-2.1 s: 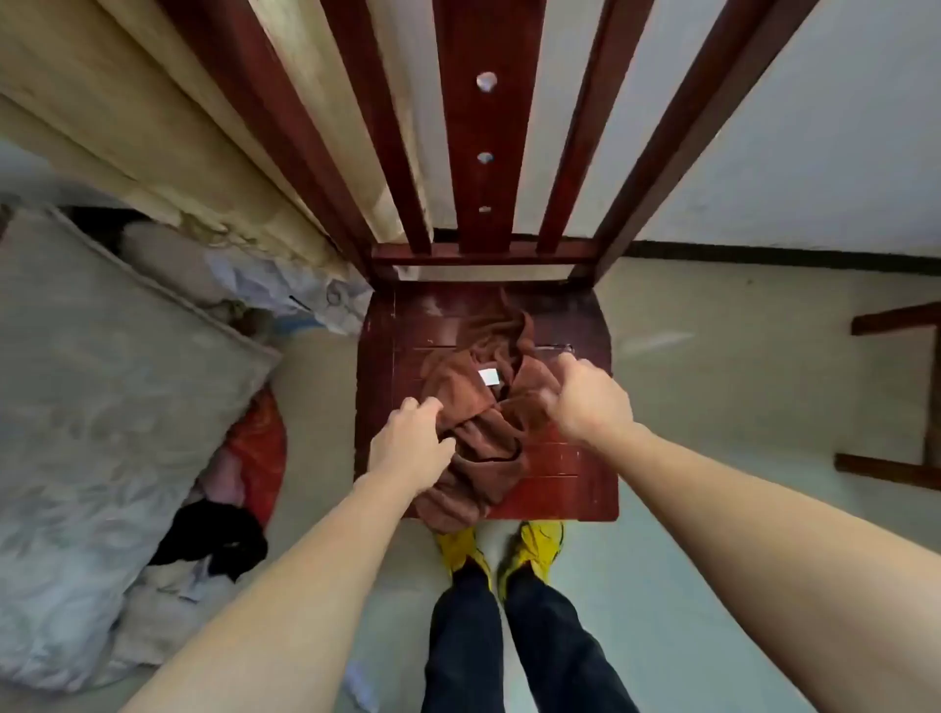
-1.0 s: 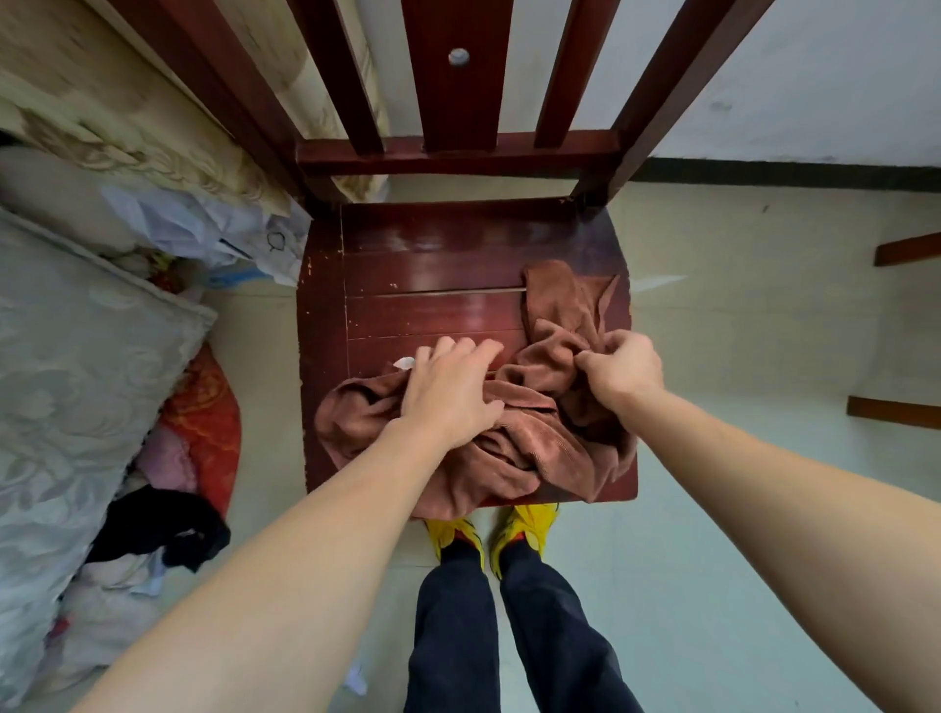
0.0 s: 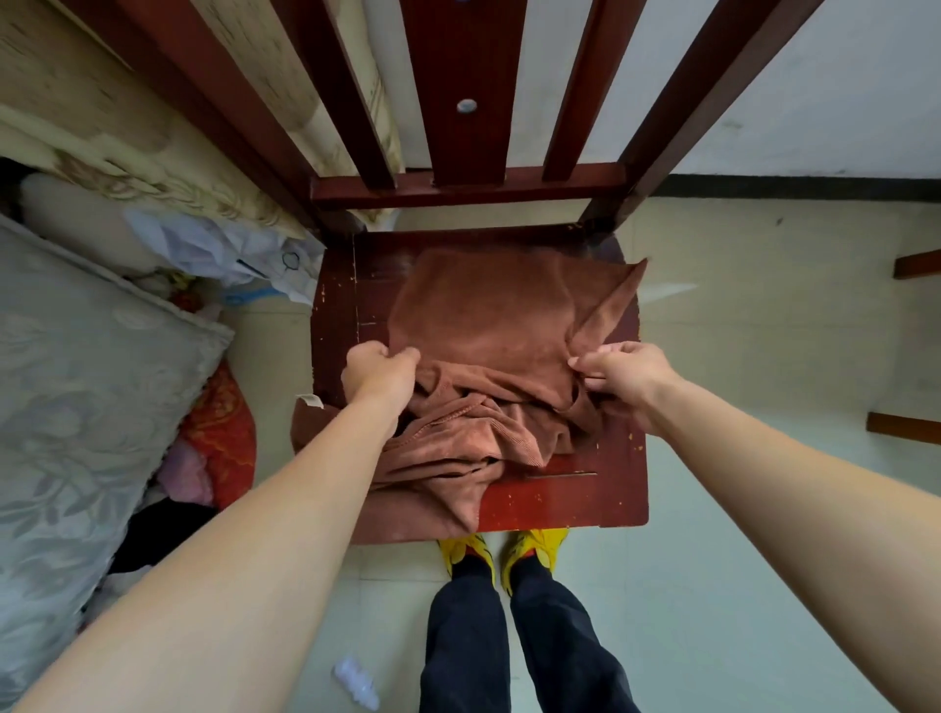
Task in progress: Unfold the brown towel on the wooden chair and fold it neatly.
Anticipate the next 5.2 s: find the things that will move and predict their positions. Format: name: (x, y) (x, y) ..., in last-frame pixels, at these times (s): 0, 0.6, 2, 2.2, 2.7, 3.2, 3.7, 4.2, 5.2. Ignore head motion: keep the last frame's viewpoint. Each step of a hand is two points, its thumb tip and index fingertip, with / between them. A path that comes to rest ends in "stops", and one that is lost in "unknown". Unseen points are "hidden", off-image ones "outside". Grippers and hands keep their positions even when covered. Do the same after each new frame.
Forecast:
brown towel: (478, 382) (482, 380) (496, 375) (491, 381) (502, 380) (493, 377) (500, 376) (487, 390) (484, 402)
left hand: (410, 351)/(400, 366) (410, 308)/(393, 290) (449, 418)/(440, 434) (390, 447)/(383, 449) (395, 310)/(382, 316) (360, 280)/(346, 260) (405, 373)/(374, 372) (369, 447)/(353, 456) (424, 547)/(412, 551)
right hand: (566, 359)/(591, 360) (599, 329)/(573, 323) (563, 417)/(583, 400) (625, 417)/(620, 424) (571, 324)/(609, 308) (589, 285)/(600, 282) (607, 350)/(638, 344) (620, 414)/(631, 422) (583, 529)/(593, 540)

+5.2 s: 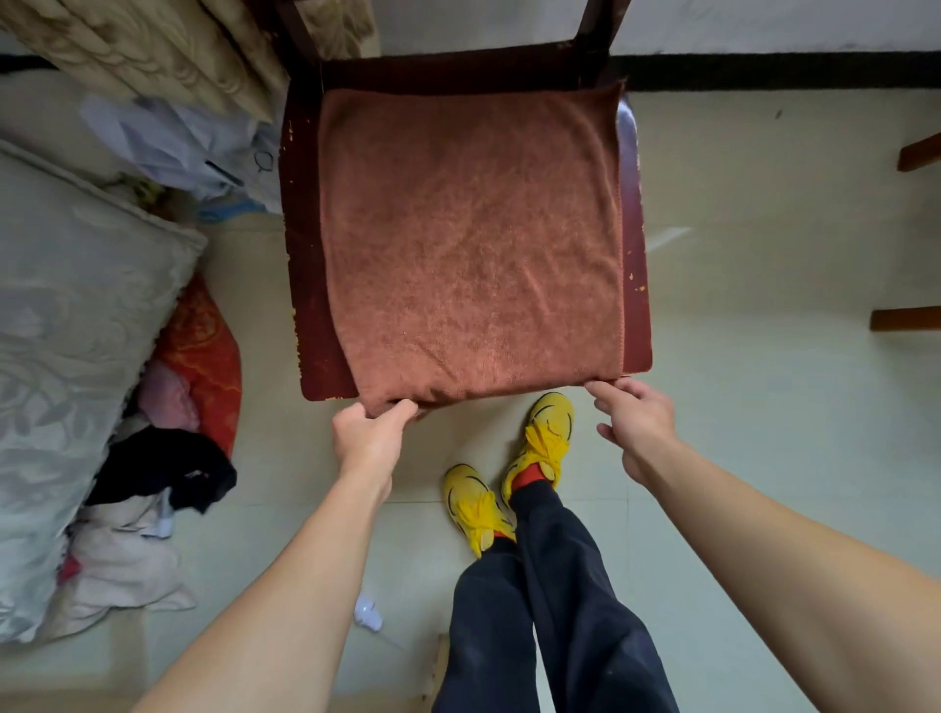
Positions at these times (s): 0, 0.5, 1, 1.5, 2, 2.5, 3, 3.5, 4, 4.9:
brown towel: (473, 247) (488, 257) (482, 237) (480, 234) (482, 241) (484, 254) (499, 394) outside outside (484, 262)
left hand: (416, 406)/(403, 412) (347, 367)/(327, 357) (347, 291)/(314, 286) (357, 341)/(343, 353) (345, 301)/(327, 310) (342, 388)/(336, 400) (150, 587)/(179, 606) outside outside (309, 158)/(338, 178)
right hand: (584, 383)/(594, 391) (666, 286)/(674, 332) (626, 258)/(635, 242) (648, 298)/(654, 315) (629, 278)/(636, 271) (655, 359)/(667, 368) (892, 543)/(886, 590) outside outside (660, 117)/(650, 135)

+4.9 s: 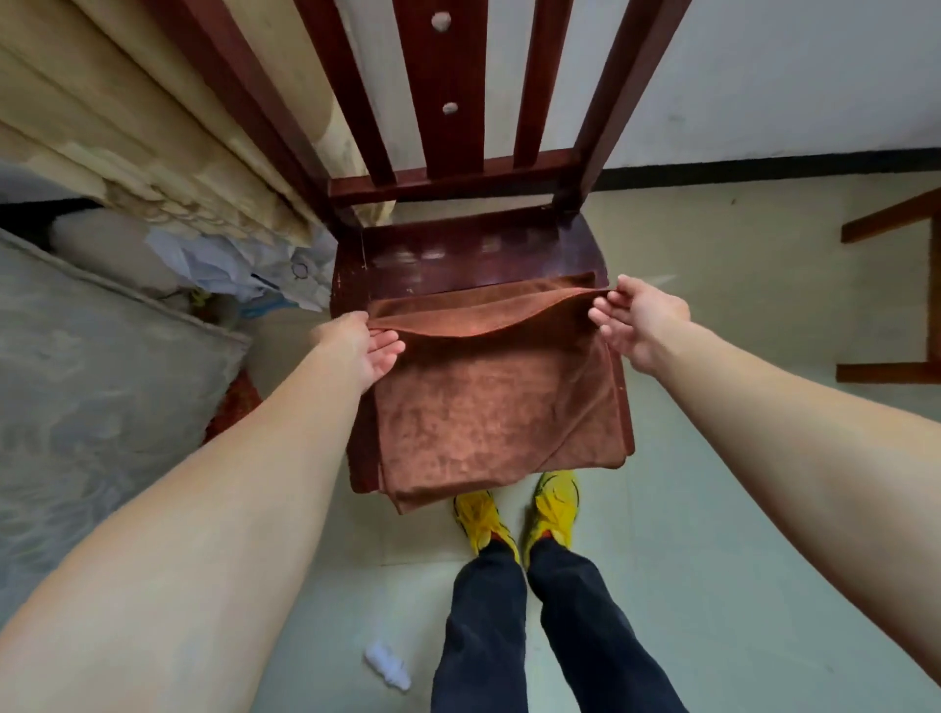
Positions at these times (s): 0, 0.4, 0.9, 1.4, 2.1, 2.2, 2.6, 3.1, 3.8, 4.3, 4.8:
brown towel: (496, 390) (493, 380) (494, 370) (494, 382) (492, 378) (491, 377) (492, 369) (488, 358) (494, 365) (504, 392) (501, 380)
left hand: (363, 320)/(385, 333) (361, 309)/(359, 313) (388, 312)/(382, 305) (358, 354)/(368, 357) (364, 293)/(355, 301) (376, 300)/(361, 291) (374, 286)/(369, 280) (367, 333)/(346, 333) (394, 463)/(385, 474) (403, 494)/(403, 505) (388, 447)/(387, 448)
right hand: (617, 281)/(611, 297) (603, 291)/(612, 282) (578, 261)/(591, 257) (624, 318)/(621, 323) (594, 269)/(608, 272) (584, 271)/(607, 265) (579, 245)/(591, 242) (611, 295)/(619, 296) (636, 435)/(643, 441) (626, 462)/(636, 488) (634, 419)/(635, 416)

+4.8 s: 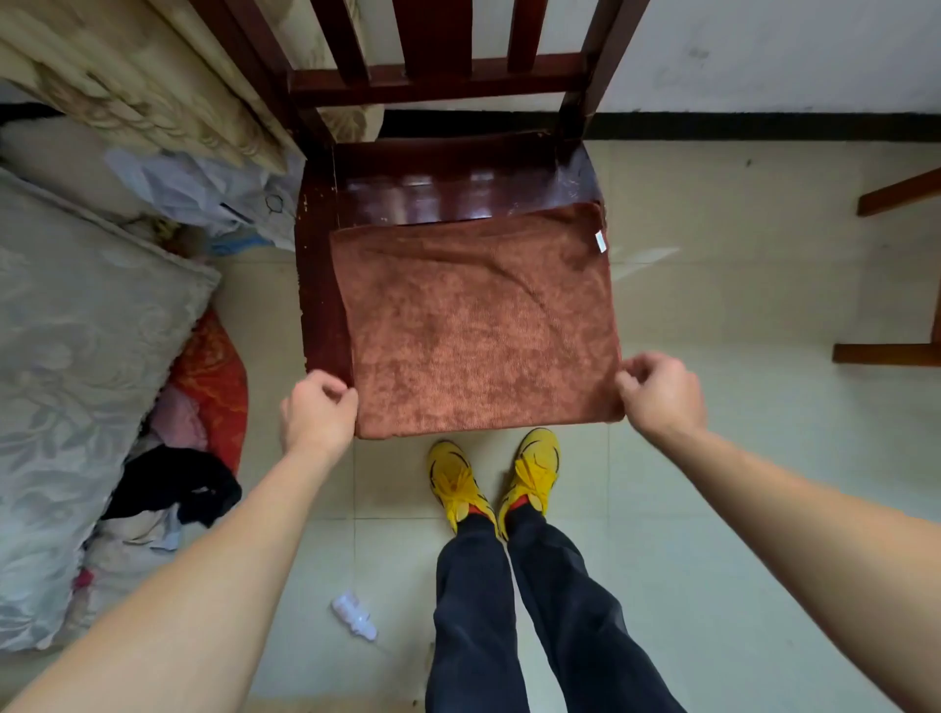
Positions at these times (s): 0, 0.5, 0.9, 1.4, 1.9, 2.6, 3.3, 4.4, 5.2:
brown towel: (479, 323) (483, 322) (477, 303) (477, 304) (471, 298) (479, 307) (482, 353) (478, 283) (478, 282)
left hand: (350, 390)/(348, 390) (361, 236)/(347, 231) (363, 205)/(364, 195) (419, 243)/(397, 192) (431, 305)/(423, 265) (399, 445)/(361, 437) (346, 487)/(330, 481) (443, 273)/(438, 242) (424, 334)/(404, 290)
right hand: (622, 375)/(623, 373) (585, 200)/(594, 198) (538, 200)/(524, 179) (509, 241)/(495, 197) (522, 305)/(511, 262) (582, 430)/(588, 411) (644, 437)/(653, 444) (510, 274)/(493, 246) (570, 326)/(560, 287)

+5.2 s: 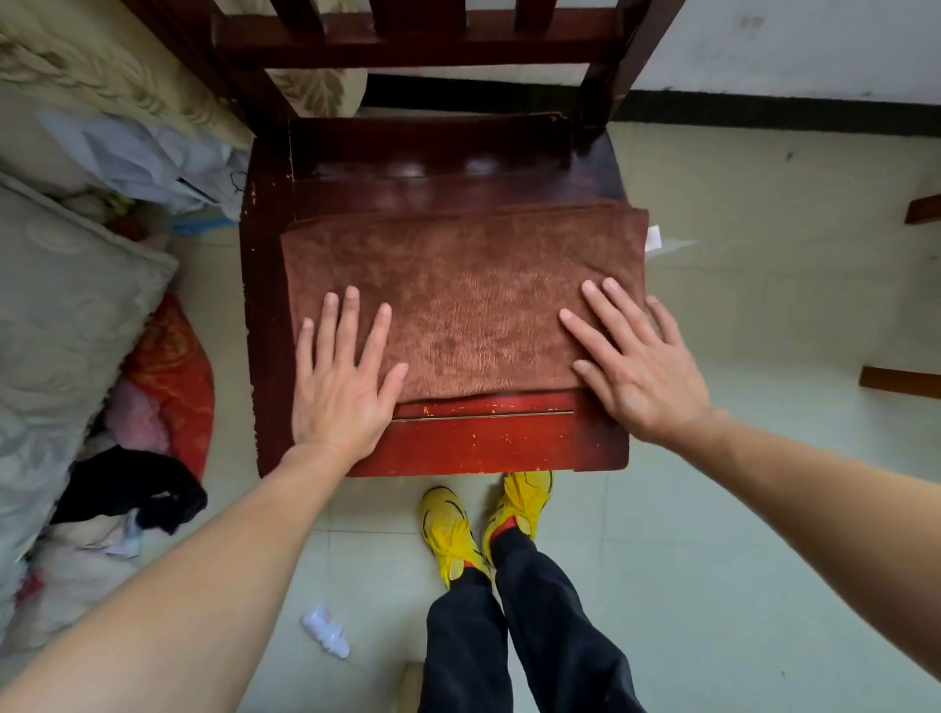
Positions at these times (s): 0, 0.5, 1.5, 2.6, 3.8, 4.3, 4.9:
brown towel: (468, 303) (472, 304) (373, 317) (398, 319) (410, 307) (407, 334) (413, 336)
left hand: (399, 364)/(377, 308) (350, 375)/(296, 366) (185, 380)/(186, 366) (364, 235)/(340, 202) (321, 302)/(324, 302) (313, 341)/(292, 339) (366, 297)/(370, 259)
right hand: (578, 362)/(568, 313) (613, 347)/(638, 369) (309, 387)/(334, 324) (429, 369)/(449, 344) (458, 330)/(465, 373) (436, 391)/(478, 394) (490, 331)/(522, 345)

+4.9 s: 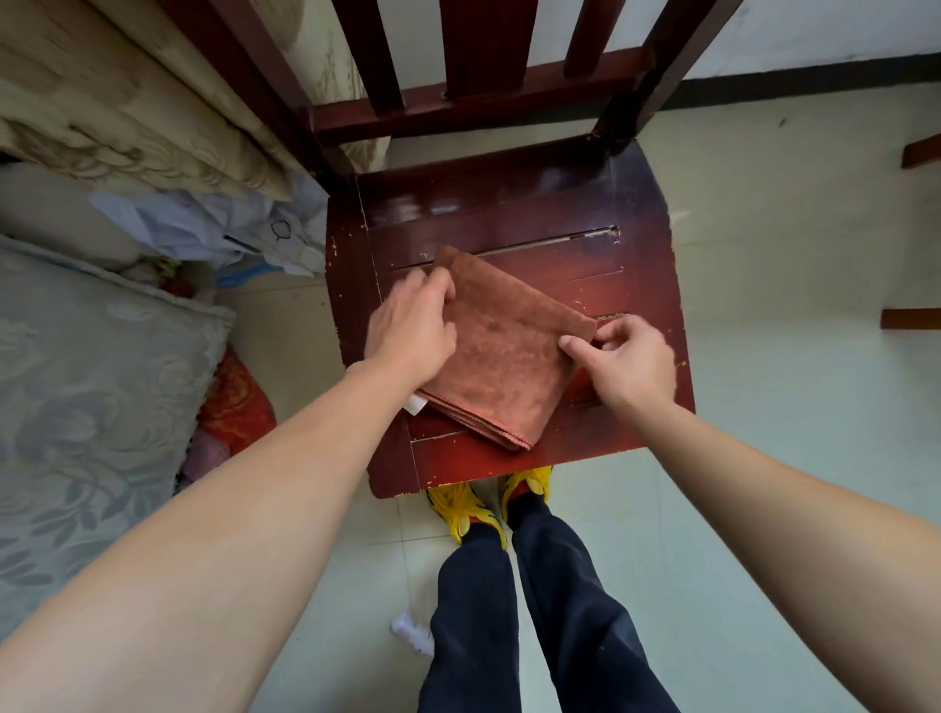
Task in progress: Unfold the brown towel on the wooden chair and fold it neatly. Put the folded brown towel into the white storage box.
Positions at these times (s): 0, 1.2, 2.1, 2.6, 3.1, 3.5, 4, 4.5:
brown towel: (497, 350) (502, 365) (509, 395) (703, 502) hidden hidden hidden hidden
left hand: (451, 322)/(450, 288) (411, 386)/(436, 340) (463, 395)/(480, 323) (587, 508)/(613, 463) unknown
right hand: (564, 335)/(592, 342) (571, 366)/(566, 358) (531, 400)/(538, 340) (774, 557)/(775, 495) unknown

